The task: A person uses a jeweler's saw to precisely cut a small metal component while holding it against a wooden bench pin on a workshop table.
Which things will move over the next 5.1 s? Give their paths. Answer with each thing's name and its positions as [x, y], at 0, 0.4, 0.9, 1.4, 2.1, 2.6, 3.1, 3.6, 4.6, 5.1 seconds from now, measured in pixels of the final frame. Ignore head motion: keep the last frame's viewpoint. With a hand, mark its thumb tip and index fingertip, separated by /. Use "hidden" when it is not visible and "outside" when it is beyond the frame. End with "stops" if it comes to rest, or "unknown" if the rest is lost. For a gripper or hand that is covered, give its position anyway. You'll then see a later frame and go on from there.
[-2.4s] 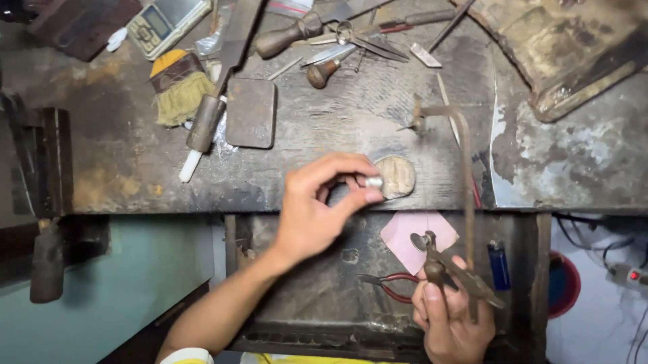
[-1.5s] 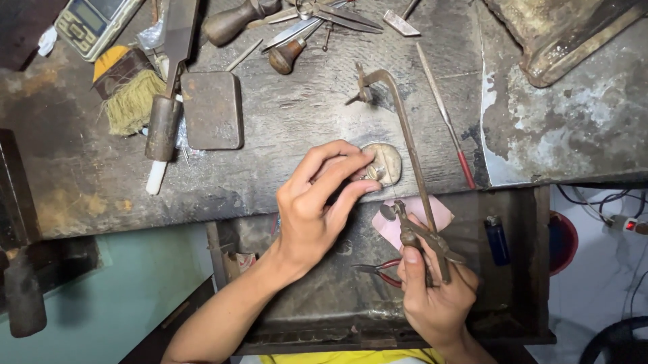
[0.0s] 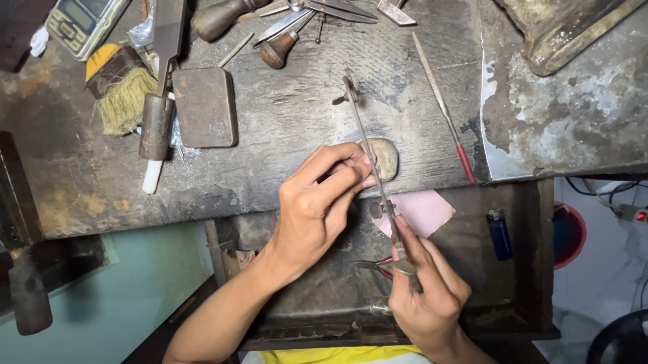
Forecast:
jeweler's saw with metal frame: [378, 182] [371, 189] [376, 194] [426, 217] [410, 188] [390, 179] [381, 176] [381, 172] [436, 220] [478, 197]
left hand: [367, 175]/[365, 173] [363, 175]/[366, 170] [364, 174]/[364, 173] [368, 176]/[372, 162] [386, 174]/[362, 174] [375, 182]/[370, 163] [376, 179]/[372, 160] [374, 177]/[373, 160] [375, 179]/[371, 165] [364, 178]/[365, 164]
right hand: [400, 245]/[401, 225] [407, 247]/[397, 226] [401, 257]/[399, 237] [416, 274]/[426, 255] [414, 258]/[417, 241] [402, 248]/[407, 236] [398, 240]/[400, 221] [395, 242]/[399, 226] [407, 279]/[417, 265] [437, 268]/[443, 244]

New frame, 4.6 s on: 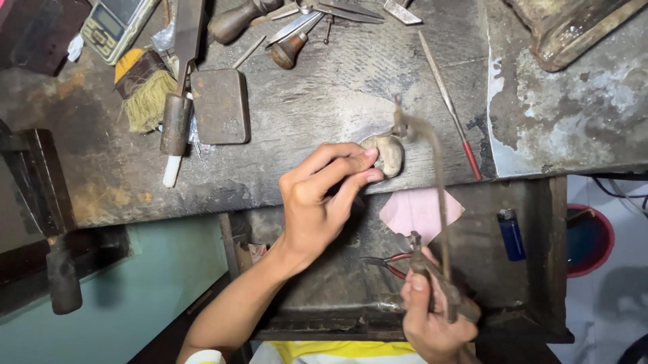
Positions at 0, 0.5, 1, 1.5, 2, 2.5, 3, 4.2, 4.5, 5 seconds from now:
jeweler's saw with metal frame: [442, 217] [485, 195] [428, 190] [416, 176] [416, 190] [426, 170] [414, 162] [415, 157] [420, 154] [411, 158]
right hand: [412, 276]/[422, 262] [442, 265]/[449, 242] [427, 256]/[428, 242] [421, 251]/[421, 237] [424, 262]/[423, 248] [430, 249]/[426, 235] [428, 247]/[424, 226] [429, 239]/[424, 221] stops

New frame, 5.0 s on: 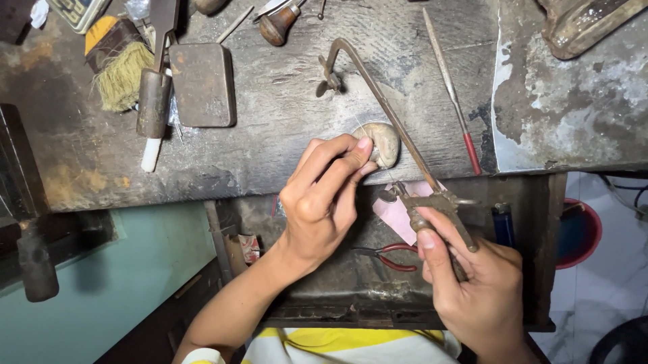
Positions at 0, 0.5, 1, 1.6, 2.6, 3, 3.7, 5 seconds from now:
jeweler's saw with metal frame: [410, 147] [430, 191] [417, 145] [430, 193] [409, 147] [440, 181] [415, 167] [431, 191]
right hand: [428, 237]/[422, 213] [431, 261]/[428, 244] [429, 234]/[425, 210] [423, 260]/[423, 241] [423, 236]/[421, 214] [436, 254]/[432, 233] [428, 240]/[424, 222] [437, 256]/[432, 242]

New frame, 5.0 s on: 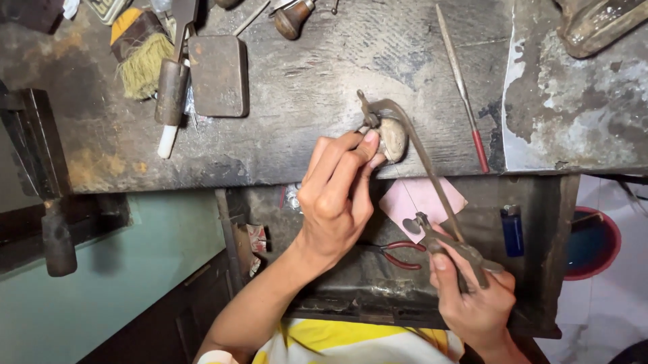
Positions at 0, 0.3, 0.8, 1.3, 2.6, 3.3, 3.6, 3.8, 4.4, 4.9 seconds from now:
jeweler's saw with metal frame: [437, 189] [426, 162] [420, 157] [439, 154] [428, 163] [432, 159] [429, 157] [415, 155] [379, 157] [370, 160]
left hand: [371, 152]/[375, 140] [373, 153]/[376, 142] [371, 150]/[374, 144] [372, 152]/[376, 146] [375, 150]/[378, 146] [374, 150]/[378, 145] [371, 146]/[370, 139] [369, 149]/[371, 144] [364, 150]/[364, 154] [364, 152]/[367, 155]
right hand: [440, 254]/[437, 240] [441, 237]/[437, 220] [438, 239]/[435, 217] [445, 238]/[443, 220] [441, 239]/[438, 219] [431, 236]/[431, 215] [428, 232]/[431, 216] [425, 229]/[429, 210] [419, 215]/[415, 202] [418, 212]/[409, 199]

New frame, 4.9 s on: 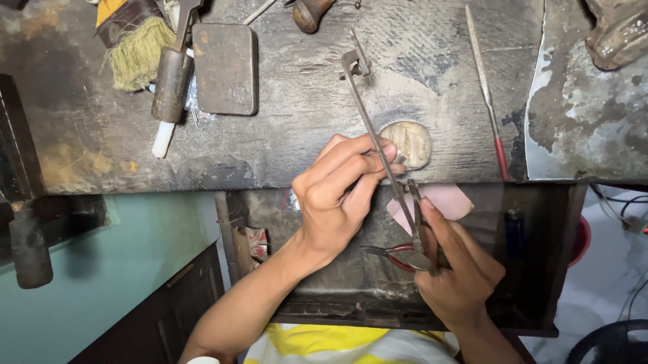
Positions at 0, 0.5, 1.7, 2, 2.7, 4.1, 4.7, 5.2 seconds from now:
jeweler's saw with metal frame: [386, 167] [393, 160] [391, 160] [389, 161] [391, 158] [462, 175] [408, 168] [429, 162]
small silver ring: [399, 159] [398, 156] [397, 157] [397, 158] [398, 157] [374, 146] [379, 152] [371, 152]
left hand: [389, 162]/[391, 164] [389, 159]/[382, 163] [392, 162]/[385, 162] [390, 161]/[392, 161] [390, 161]/[386, 161] [375, 150]/[375, 137] [371, 151]/[373, 150] [364, 151]/[371, 143]
right hand: [435, 222]/[427, 208] [446, 223]/[429, 206] [435, 220]/[430, 206] [438, 219]/[429, 207] [440, 220]/[430, 206] [461, 242]/[467, 221] [437, 238]/[438, 219] [442, 236]/[451, 216]

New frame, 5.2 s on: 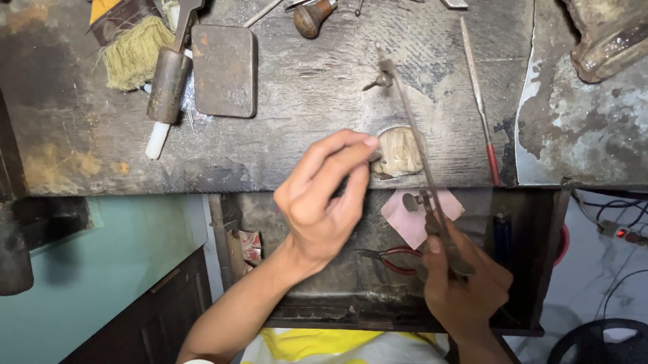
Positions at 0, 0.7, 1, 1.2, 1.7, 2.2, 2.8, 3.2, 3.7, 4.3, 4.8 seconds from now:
jeweler's saw with metal frame: [425, 167] [414, 167] [408, 161] [406, 159] [402, 161] [406, 181] [401, 168] [388, 164] [394, 178] [409, 188] [420, 194]
small silver ring: [374, 156] [404, 159] stops
left hand: [367, 155]/[374, 147] [397, 163]/[400, 154] [398, 163]/[399, 156] [395, 162]/[397, 161] [396, 163]/[396, 160] [396, 161]/[396, 160] [399, 161]/[399, 158] [399, 161]/[394, 165] [399, 160]/[388, 171] [399, 161]/[399, 160] [400, 163]/[398, 161]
right hand: [438, 238]/[446, 219] [432, 237]/[441, 219] [431, 230]/[438, 215] [428, 228]/[436, 213] [427, 227]/[432, 212] [431, 236]/[436, 220] [432, 225]/[438, 212] [452, 222]/[433, 206] [432, 224]/[432, 211] [435, 240]/[438, 222] [438, 249]/[441, 236]

